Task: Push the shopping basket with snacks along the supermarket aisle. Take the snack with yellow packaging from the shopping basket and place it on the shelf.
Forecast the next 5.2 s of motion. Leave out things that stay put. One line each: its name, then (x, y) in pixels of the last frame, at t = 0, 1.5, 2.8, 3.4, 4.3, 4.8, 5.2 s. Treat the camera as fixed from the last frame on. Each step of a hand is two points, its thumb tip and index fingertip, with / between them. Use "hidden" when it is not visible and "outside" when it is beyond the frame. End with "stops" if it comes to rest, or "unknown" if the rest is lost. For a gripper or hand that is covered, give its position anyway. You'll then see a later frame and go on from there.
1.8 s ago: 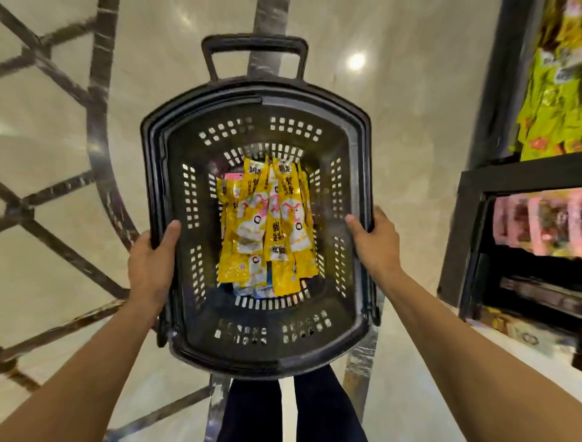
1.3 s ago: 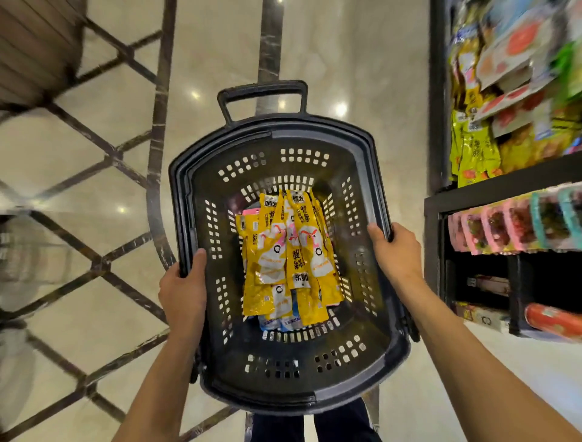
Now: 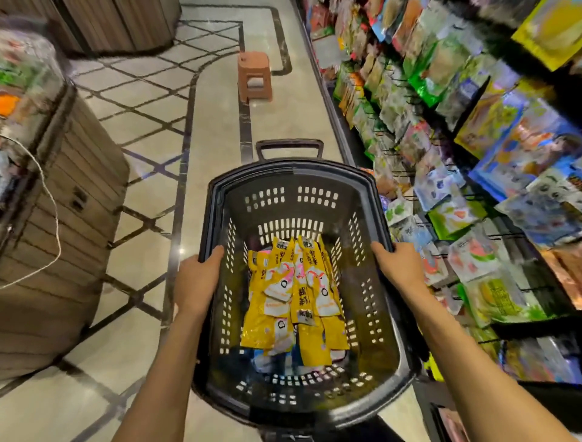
black shopping basket: (300, 292) (277, 34) outside outside (290, 1) (281, 38) (279, 43)
left hand: (220, 242)/(219, 263) outside/(243, 5) outside outside outside (268, 10)/(266, 15) (271, 9)/(267, 8)
right hand: (373, 242)/(382, 263) (312, 1)/(318, 1) outside outside outside (298, 17)/(299, 18) (292, 12)/(297, 11)

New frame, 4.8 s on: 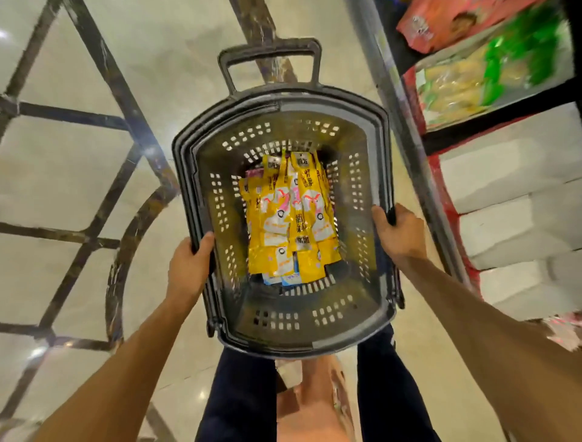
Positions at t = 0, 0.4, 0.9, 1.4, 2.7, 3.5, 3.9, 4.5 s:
black shopping basket: (289, 219) (218, 99) stops
bunch of yellow snack packets: (289, 217) (289, 217) (294, 236) (292, 239) (289, 257) (326, 295) (483, 303) (472, 194)
yellow snack packet: hidden hidden hidden hidden hidden (346, 303) (491, 321) (511, 198)
yellow snack packet: hidden hidden hidden hidden (289, 233) (328, 273) (514, 277) (493, 173)
left hand: (210, 231)/(211, 244) (235, 253)/(204, 237) (280, 227)/(254, 232) (295, 236)/(256, 233) (290, 255)/(284, 250) (334, 307)/(328, 283) (492, 320)/(485, 282) (482, 204)/(482, 185)
right hand: (378, 207)/(389, 228) (358, 236)/(376, 207) (313, 240)/(327, 220) (308, 238)/(321, 215) (307, 235)/(307, 226) (339, 279)/(331, 266) (505, 306)/(516, 291) (530, 188)/(527, 185)

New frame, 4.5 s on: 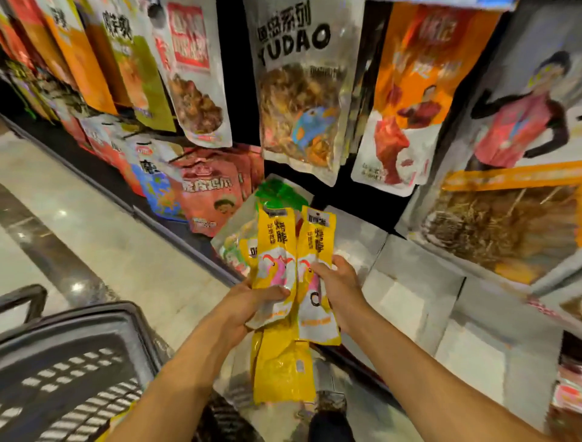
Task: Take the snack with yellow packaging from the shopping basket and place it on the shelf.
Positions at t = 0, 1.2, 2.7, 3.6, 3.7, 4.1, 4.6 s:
bunch of yellow snack packets: (277, 296) (268, 289) (261, 283) (256, 293) (262, 296) (259, 286) (264, 288)
yellow snack packet: (275, 266) (266, 259) (261, 249) (276, 254) (290, 262) (329, 281) (335, 274)
left hand: (288, 299)/(285, 283) (277, 284)/(274, 275) (274, 268)/(267, 269) (284, 277)/(272, 266) (293, 280)/(283, 278) (269, 254)/(269, 257) (272, 260)/(273, 261)
right hand: (311, 259)/(315, 259) (285, 237)/(282, 242) (309, 281)/(327, 258) (278, 237)/(287, 238) (284, 243)/(296, 239) (323, 291)/(328, 276) (297, 275)/(302, 263)

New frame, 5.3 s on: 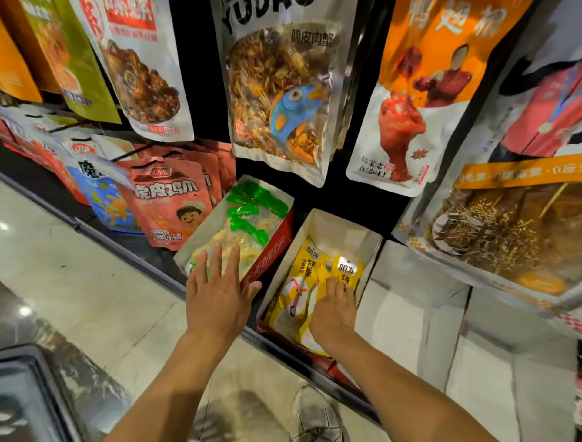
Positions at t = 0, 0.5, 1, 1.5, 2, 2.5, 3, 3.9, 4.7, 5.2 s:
bunch of yellow snack packets: (329, 301) (307, 304) stops
bunch of yellow snack packets: hidden hidden outside outside outside outside outside outside (96, 403) (225, 304)
yellow snack packet: hidden hidden hidden hidden hidden hidden hidden outside (363, 366) (339, 290)
yellow snack packet: hidden hidden hidden hidden hidden hidden hidden hidden outside (279, 337)
yellow snack packet: hidden hidden hidden hidden hidden hidden hidden outside (113, 322) (219, 282)
yellow snack packet: hidden hidden hidden hidden hidden hidden hidden outside outside (181, 242)
left hand: (258, 276)/(233, 242) (229, 286)/(207, 253) outside outside outside outside outside outside (119, 348)/(130, 310) (230, 285)/(221, 277)
right hand: (321, 311)/(326, 301) (316, 299)/(321, 269) outside outside outside outside outside outside (337, 348)/(346, 344) (296, 281)/(318, 270)

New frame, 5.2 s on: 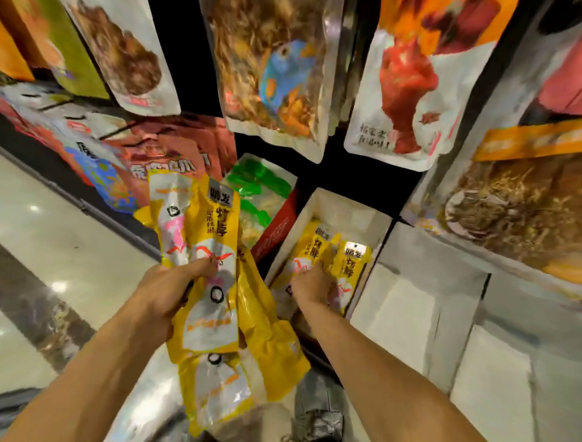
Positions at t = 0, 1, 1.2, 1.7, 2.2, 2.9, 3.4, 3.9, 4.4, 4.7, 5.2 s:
bunch of yellow snack packets: (216, 292) (202, 303) (211, 298) (217, 300) (219, 294) (234, 297) (238, 305) (239, 298) (231, 310) (242, 340) (226, 359)
yellow snack packet: (268, 328) (312, 310) (335, 289) (308, 278) (319, 283) (343, 273) stops
yellow snack packet: (213, 269) (211, 288) (218, 279) (224, 282) (224, 276) (240, 276) (299, 287) (313, 260) (301, 261) stops
yellow snack packet: (173, 228) (171, 251) (175, 243) (184, 244) (184, 238) (205, 240) (232, 290) (230, 279) (226, 286) (243, 304) (298, 249)
left hand: (221, 273)/(218, 264) (217, 293)/(218, 285) (227, 273)/(219, 277) (228, 277)/(225, 278) (230, 274)/(225, 270) (248, 283)/(244, 283) (260, 299)/(263, 294) (257, 283)/(258, 276) (259, 294)/(252, 292) (274, 327)/(271, 302) (259, 349)/(262, 319)
right hand: (299, 269)/(323, 257) (295, 290)/(299, 276) (335, 267)/(331, 256) (289, 284)/(322, 265) (321, 276)/(348, 250) (308, 278)/(309, 269) (305, 253)/(326, 250) (301, 262)/(323, 245) (273, 252)/(265, 254) (283, 271)/(228, 238) (338, 247)/(340, 237)

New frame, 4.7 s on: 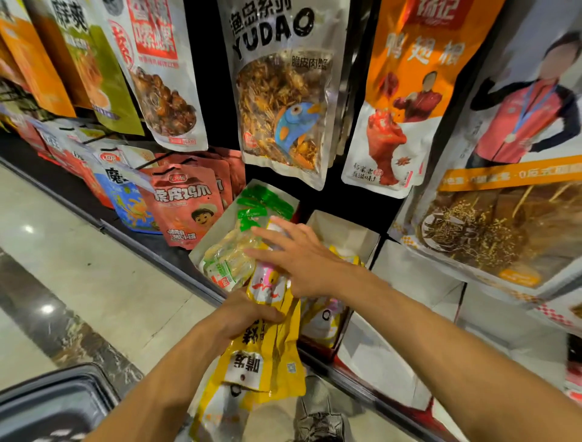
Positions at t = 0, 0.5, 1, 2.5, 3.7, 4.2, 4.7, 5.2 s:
bunch of yellow snack packets: (259, 337) (246, 354) (238, 327) (242, 300) (305, 292) (337, 294) (332, 298) (336, 298)
yellow snack packet: (259, 305) (305, 258) (313, 287) (303, 281) stops
yellow snack packet: hidden (232, 363) (234, 340) (323, 292) (350, 277) hidden hidden hidden
left hand: (288, 324)/(283, 303) (275, 344)/(275, 319) (255, 302)/(253, 289) (255, 289)/(252, 283) (290, 310)/(291, 280) (256, 292)/(252, 253) (255, 297)/(249, 269) (264, 292)/(257, 266)
right hand: (294, 276)/(246, 246) (340, 255)/(342, 246) (304, 294)/(316, 299) (321, 282)/(349, 262) (307, 258)/(321, 253) (337, 278)/(346, 265) (327, 314)/(337, 279) (317, 311)/(329, 287)

